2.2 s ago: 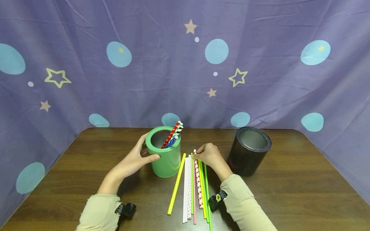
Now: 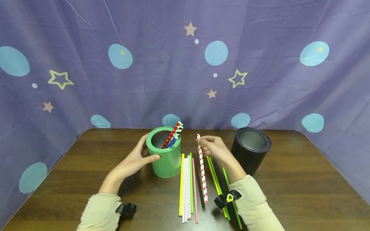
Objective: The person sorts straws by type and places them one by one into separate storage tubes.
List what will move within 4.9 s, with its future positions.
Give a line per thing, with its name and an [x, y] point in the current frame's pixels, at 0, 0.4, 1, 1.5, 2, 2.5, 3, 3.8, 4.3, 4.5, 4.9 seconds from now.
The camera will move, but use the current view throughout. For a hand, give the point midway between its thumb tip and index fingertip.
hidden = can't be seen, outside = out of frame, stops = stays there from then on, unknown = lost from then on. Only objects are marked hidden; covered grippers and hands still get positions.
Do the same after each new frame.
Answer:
white straw with large red dots: [202, 169] [198, 152] [193, 133] [195, 127] [188, 130] [180, 137] [174, 137] stops
right hand: [195, 142] [201, 127] [212, 117] [212, 117] [199, 122] [188, 129] [185, 129] [186, 142] [186, 151] [186, 155] [184, 157]

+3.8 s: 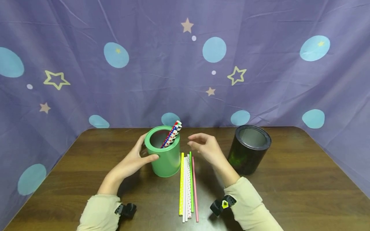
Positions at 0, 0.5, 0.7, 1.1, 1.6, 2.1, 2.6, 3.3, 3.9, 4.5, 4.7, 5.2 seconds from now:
white straw with tiny colorful specks: [189, 186] [189, 186] [189, 186] [189, 186] [189, 187] [188, 186] [189, 181] [187, 165] [186, 147] [189, 131] [190, 130] [183, 135]
right hand: [185, 141] [185, 150] [185, 154] [184, 156] [183, 159] [185, 157] [185, 149] [191, 134] [201, 119] [211, 115] [211, 115] [198, 120]

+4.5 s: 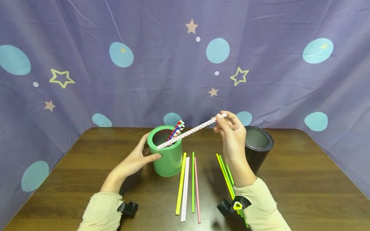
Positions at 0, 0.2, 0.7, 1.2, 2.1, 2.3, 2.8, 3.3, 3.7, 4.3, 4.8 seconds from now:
white straw with tiny colorful specks: [192, 131] [193, 130] [186, 134] [182, 136] [178, 137] stops
right hand: [214, 115] [214, 115] [201, 120] [191, 125] [190, 125] [192, 127] [187, 137] [185, 148] [181, 153] [180, 155] [180, 157]

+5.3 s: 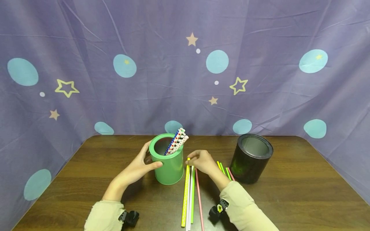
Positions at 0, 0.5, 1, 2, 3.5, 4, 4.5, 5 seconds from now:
thick yellow straw: [186, 192] [189, 191] [186, 185] [193, 152] [187, 146] [179, 148] [167, 148] [167, 148]
right hand: [183, 161] [188, 157] [195, 153] [218, 133] [206, 138] [196, 143] [195, 145] [204, 142]

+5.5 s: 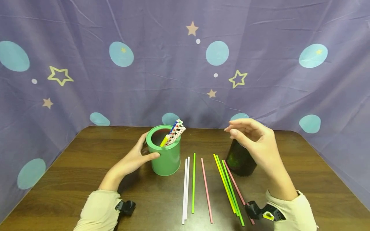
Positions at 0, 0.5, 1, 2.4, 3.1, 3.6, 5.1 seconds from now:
left hand: [153, 142] [152, 142] [153, 142] [152, 141] [145, 142] [135, 144] [185, 175]
right hand: [226, 128] [255, 125] [271, 129] [253, 143] stops

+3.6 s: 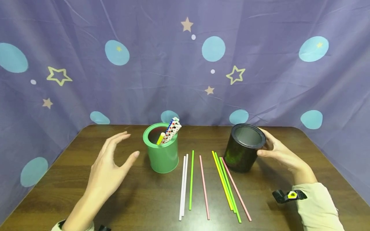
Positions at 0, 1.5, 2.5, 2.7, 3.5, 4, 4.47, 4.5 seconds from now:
left hand: [131, 142] [183, 173] [185, 173] [186, 172] [186, 173] [186, 173] [183, 175] [183, 175]

